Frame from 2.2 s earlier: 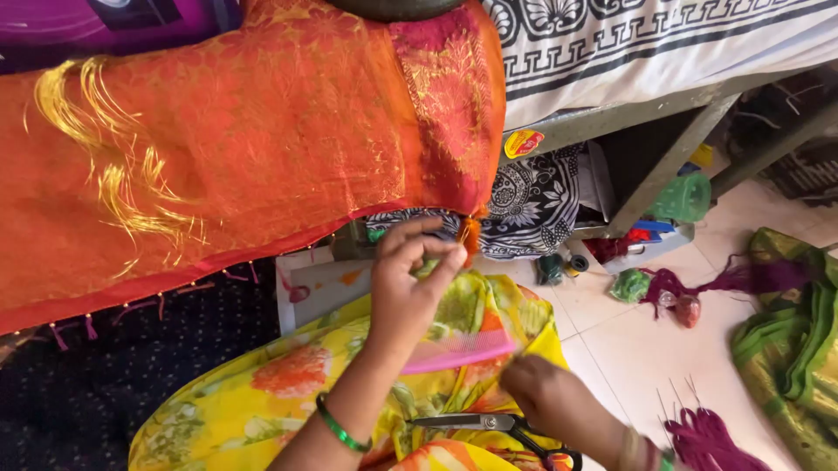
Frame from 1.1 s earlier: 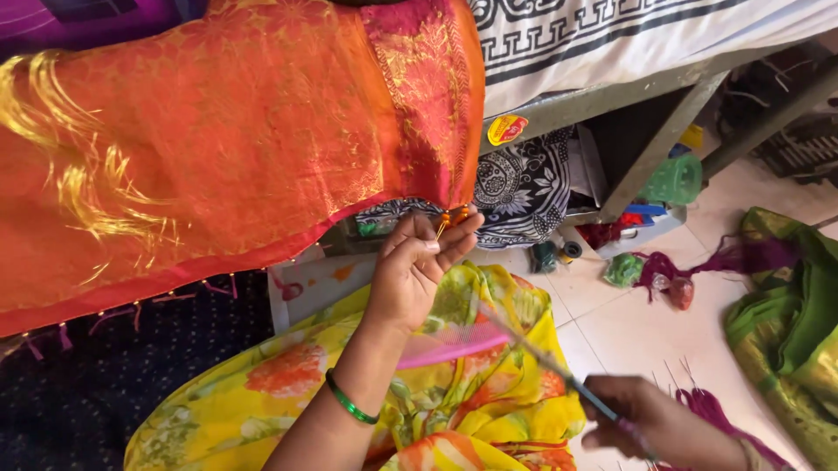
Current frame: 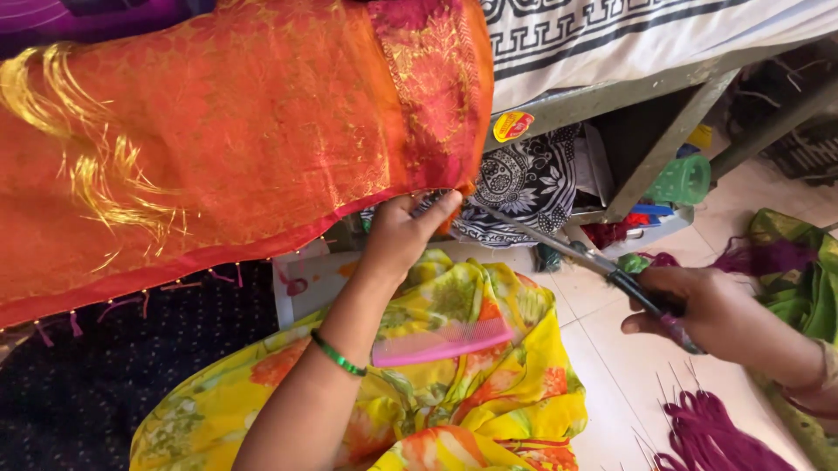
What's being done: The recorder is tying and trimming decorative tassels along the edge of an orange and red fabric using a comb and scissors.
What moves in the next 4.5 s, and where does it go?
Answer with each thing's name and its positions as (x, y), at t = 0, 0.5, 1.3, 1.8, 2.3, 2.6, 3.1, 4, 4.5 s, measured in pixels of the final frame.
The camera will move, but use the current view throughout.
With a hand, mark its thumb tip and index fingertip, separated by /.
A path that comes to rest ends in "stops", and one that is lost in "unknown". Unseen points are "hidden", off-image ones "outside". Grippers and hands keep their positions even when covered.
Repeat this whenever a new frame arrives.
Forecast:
black-handled scissors: (596, 263) (565, 247) (526, 229) (522, 352) (473, 406) stops
pink comb: (441, 344) (441, 344) (441, 344) (441, 344) (441, 344) (441, 344) (441, 344) (441, 344) (585, 244)
orange thread bundle: (448, 220) (442, 249) (446, 243) (413, 260) (404, 267) (355, 290) (377, 279) (408, 265) (384, 265)
left hand: (453, 197)/(456, 181) (445, 221)/(453, 218) (442, 226)/(451, 221) (411, 242)/(423, 242) (378, 236)/(395, 236) (319, 264)/(337, 261) (359, 321)/(352, 319) (397, 283)/(401, 279) (371, 249)/(376, 245)
right hand: (618, 330)/(632, 297) (598, 320)/(620, 275) (555, 284)/(569, 243) (562, 404)/(556, 373) (430, 322)/(423, 288) (415, 270)/(394, 250) (412, 237)/(403, 231) (446, 298)/(436, 275) (611, 289)/(603, 276)

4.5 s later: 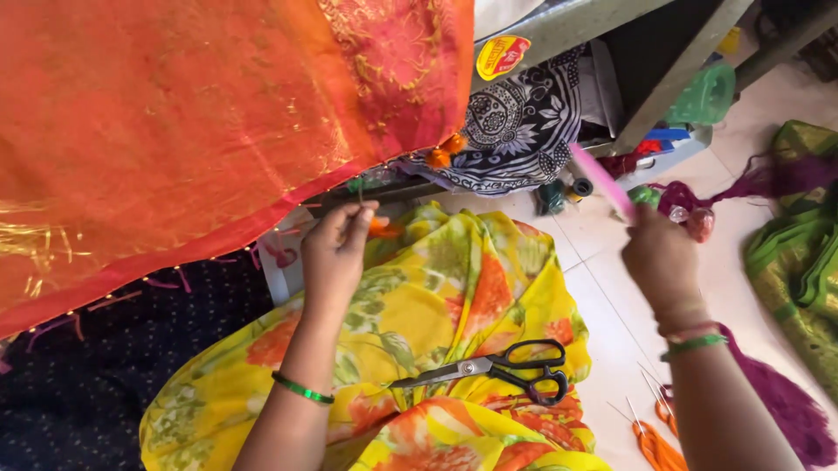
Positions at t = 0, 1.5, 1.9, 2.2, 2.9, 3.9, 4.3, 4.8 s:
pink comb: (605, 183) (530, 251) (573, 223) (499, 263) (589, 207) (497, 273) (609, 232) (439, 351)
orange thread bundle: (381, 228) (515, 281) (518, 282) (507, 285) (514, 284) (509, 278) (445, 280) (447, 318)
left hand: (365, 211)/(371, 206) (493, 304)/(497, 305) (487, 308)/(493, 308) (487, 312)/(489, 310) (482, 310)/(487, 307) (479, 309)/(482, 307) (406, 278)/(413, 269) (435, 318)/(435, 310)
right hand: (634, 231)/(625, 217) (559, 296)/(557, 287) (582, 271)/(573, 269) (551, 285)/(547, 280) (586, 260)/(588, 258) (547, 307)/(540, 285) (614, 269)/(605, 270) (467, 319)/(457, 305)

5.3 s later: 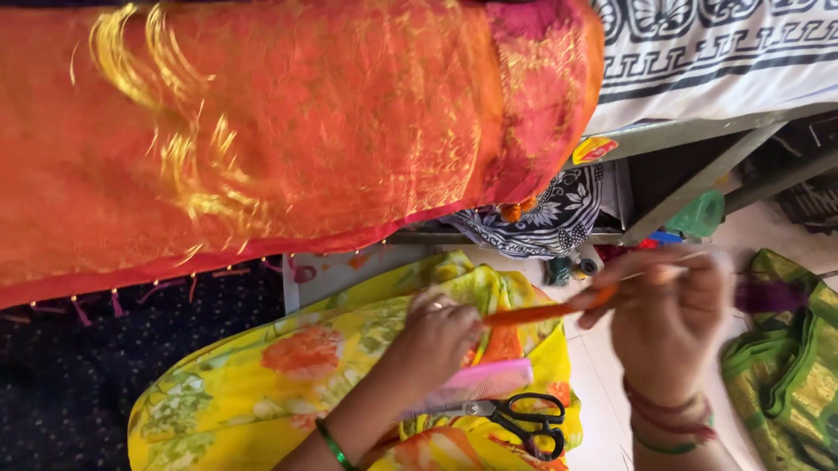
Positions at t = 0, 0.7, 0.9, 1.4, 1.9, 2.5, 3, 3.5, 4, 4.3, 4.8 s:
orange thread bundle: (534, 314) (547, 298) (542, 306) (478, 291) hidden hidden hidden (440, 297) (434, 323) (450, 293) (475, 245)
left hand: (480, 331)/(469, 330) (430, 240)/(426, 217) (423, 238)/(420, 223) (427, 254)/(428, 249) (436, 293)/(432, 288) (435, 296)/(433, 292) (438, 299)/(434, 295) (438, 287)/(433, 277) (452, 271)/(481, 275) (466, 276)/(481, 284) (457, 261)/(467, 256)
right hand: (664, 267)/(654, 254) (574, 282)/(563, 271) (559, 290)/(547, 281) (487, 290)/(483, 272) (484, 272)/(462, 257) (481, 271)/(460, 257) (477, 277)/(462, 263) (485, 298)/(472, 287) (499, 274)/(497, 267) (518, 263)/(520, 265) (539, 200)/(551, 194)

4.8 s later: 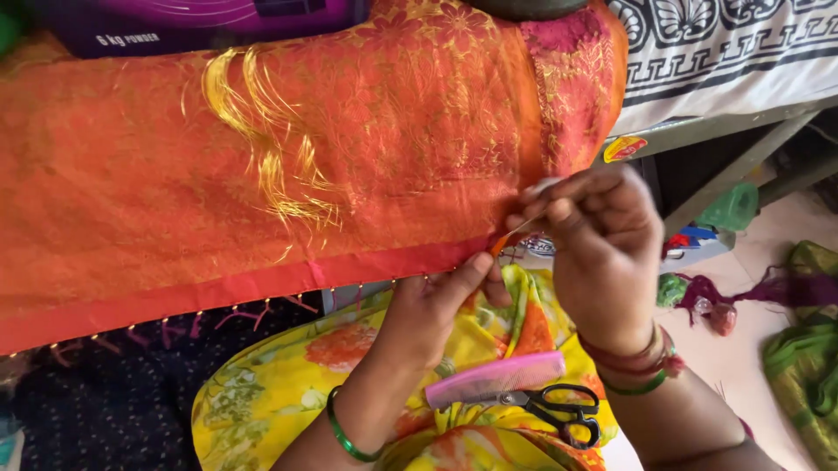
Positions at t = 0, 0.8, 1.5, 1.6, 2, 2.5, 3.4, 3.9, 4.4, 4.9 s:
pink comb: (495, 378) (495, 378) (495, 378) (495, 378) (495, 378) (495, 378) (490, 337) (572, 328) (544, 301) (556, 273)
orange thread bundle: (499, 245) (538, 241) (493, 311) (495, 313) (467, 297) (448, 291) (457, 270) (457, 288) (449, 282) (430, 305)
left hand: (481, 260)/(489, 255) (467, 288)/(476, 283) (457, 287)/(459, 279) (460, 293)/(466, 283) (460, 285)/(476, 287) (434, 271)/(439, 264) (457, 249)/(465, 246) (457, 254)/(468, 260) (455, 253)/(462, 247) (452, 251)/(458, 244)
right hand: (556, 201)/(567, 195) (684, 162)/(677, 173) (588, 318)/(563, 323) (590, 319)/(566, 323) (513, 349)/(487, 343) (459, 258)/(445, 273) (517, 341)/(501, 326) (549, 323)/(519, 333) (543, 275)/(508, 275) (544, 279)/(522, 281)

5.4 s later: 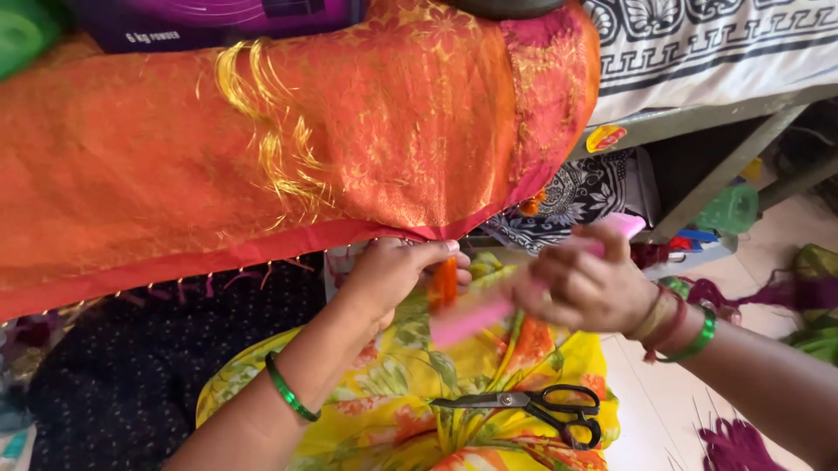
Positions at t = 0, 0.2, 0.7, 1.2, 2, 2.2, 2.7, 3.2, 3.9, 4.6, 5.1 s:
pink comb: (530, 283) (541, 250) (542, 269) (601, 280) (467, 367) (423, 394) stops
orange thread bundle: (444, 283) (446, 297) (452, 264) (461, 279) (457, 257) (454, 269) (455, 290) (456, 275) (473, 278) (458, 281) (466, 285)
left hand: (449, 246)/(457, 246) (451, 246)/(457, 251) (450, 244)/(457, 247) (460, 267)/(471, 251) (459, 262)/(470, 270) (456, 279)/(469, 281) (457, 266)/(467, 252) (467, 285)/(454, 280) (463, 269)/(471, 264) (463, 260)/(462, 254) (468, 269)/(475, 265)
right hand: (532, 273)/(508, 274) (535, 264)/(510, 260) (550, 280)/(510, 264) (571, 265)/(587, 267) (504, 375)/(490, 345) (497, 276)/(494, 268) (466, 281)/(456, 298) (460, 260)/(451, 271) (480, 290)/(471, 294) (359, 96)/(353, 78) (465, 250)/(456, 248)

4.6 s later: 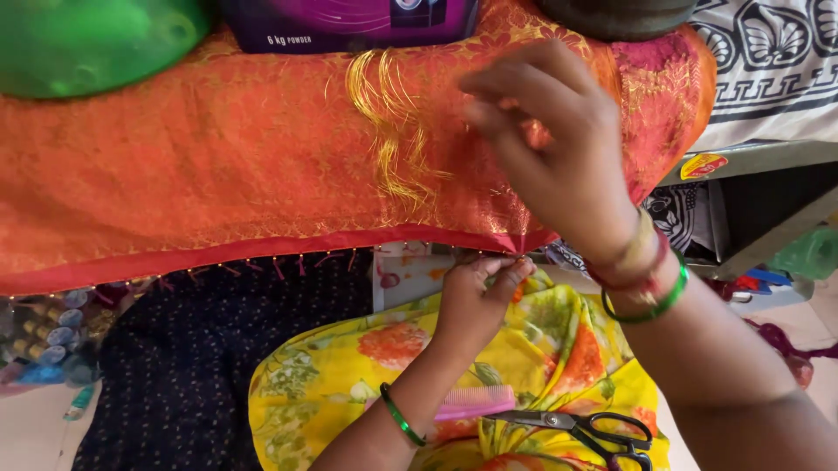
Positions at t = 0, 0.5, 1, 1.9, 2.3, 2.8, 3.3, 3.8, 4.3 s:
orange thread bundle: (517, 289) (522, 294) (518, 288) (520, 281) (520, 291) (521, 290) (513, 285) (516, 286) (493, 269)
left hand: (525, 268)/(523, 263) (527, 279)/(533, 276) (505, 266)/(517, 265) (506, 265)/(516, 263) (512, 268)/(521, 270) (521, 273)/(530, 277) (507, 266)/(519, 269) (509, 267)/(520, 269) (497, 278)/(499, 282)
right hand: (473, 103)/(472, 86) (541, 257)/(535, 254) (668, 311)/(660, 314) (558, 331)/(569, 323) (598, 354)/(584, 358) (620, 331)/(607, 321) (548, 363)/(536, 310) (538, 370)/(529, 309) (547, 319)/(537, 307)

